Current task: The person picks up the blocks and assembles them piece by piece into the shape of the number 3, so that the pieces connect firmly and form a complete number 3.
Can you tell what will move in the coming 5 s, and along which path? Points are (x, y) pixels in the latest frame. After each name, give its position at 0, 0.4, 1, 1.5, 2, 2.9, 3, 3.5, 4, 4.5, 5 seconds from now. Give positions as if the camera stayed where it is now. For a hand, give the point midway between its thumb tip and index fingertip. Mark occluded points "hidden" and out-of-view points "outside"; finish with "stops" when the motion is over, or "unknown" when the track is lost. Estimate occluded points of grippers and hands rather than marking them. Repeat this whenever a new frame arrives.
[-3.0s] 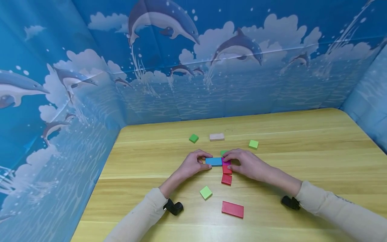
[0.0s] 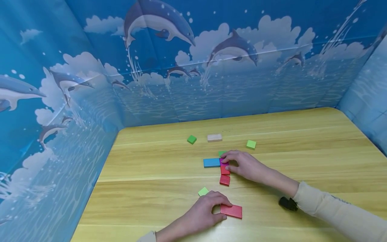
long red rectangular block: (232, 211) (231, 212) (220, 191) (210, 180) (208, 183) (212, 189) stops
left hand: (235, 212) (235, 211) (225, 191) (215, 180) (213, 183) (217, 190) stops

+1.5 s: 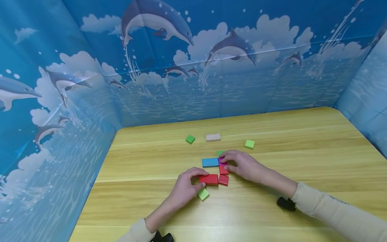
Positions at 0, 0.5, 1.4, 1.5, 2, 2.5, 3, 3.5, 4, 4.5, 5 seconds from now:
long red rectangular block: (209, 179) (207, 183) (211, 189) stops
left hand: (213, 180) (212, 183) (216, 190) (216, 190) (218, 191) (218, 190) (217, 188) (217, 188) (216, 188) (212, 185) (211, 195)

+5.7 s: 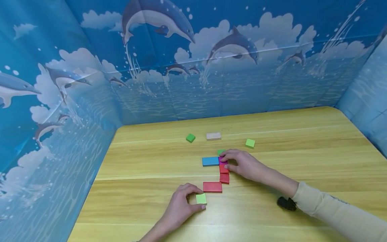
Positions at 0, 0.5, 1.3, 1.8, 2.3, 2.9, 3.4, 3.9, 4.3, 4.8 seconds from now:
light green square block: (201, 199) (198, 198) (194, 182) (195, 181) stops
left hand: (211, 200) (206, 199) (202, 183) (203, 181) (204, 182) (204, 176) (202, 167) (207, 161) (211, 161) (212, 162)

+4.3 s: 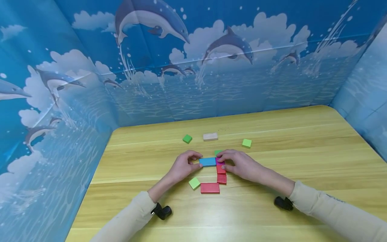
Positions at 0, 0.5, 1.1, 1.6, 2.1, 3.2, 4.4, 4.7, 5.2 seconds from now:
light green square block: (247, 143) (247, 143) (247, 143) (247, 143) (247, 143) (245, 144) (233, 145) (228, 144) (222, 144)
right hand: (225, 165) (224, 164) (223, 162) (230, 154) (240, 145) (248, 146) (239, 144) (234, 144) (229, 144)

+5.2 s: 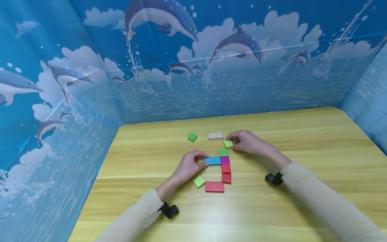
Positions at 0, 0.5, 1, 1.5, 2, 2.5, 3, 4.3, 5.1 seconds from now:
left hand: (214, 161) (214, 160) (214, 160) (214, 160) (214, 160) (214, 160) (214, 160) (216, 160) (219, 152)
right hand: (235, 144) (231, 144) (230, 143) (228, 143) (229, 144) (229, 144) (230, 143) (231, 163) (234, 164)

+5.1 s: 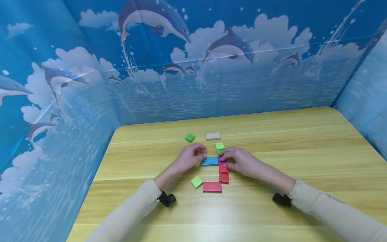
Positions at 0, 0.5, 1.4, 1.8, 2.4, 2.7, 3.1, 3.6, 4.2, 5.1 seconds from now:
pale wooden rectangular block: (213, 136) (213, 136) (212, 138) (209, 139) (208, 141) stops
left hand: (212, 152) (210, 142) (216, 138) (213, 140) (212, 141) (211, 142) (211, 142) (211, 142) (211, 142) (202, 134)

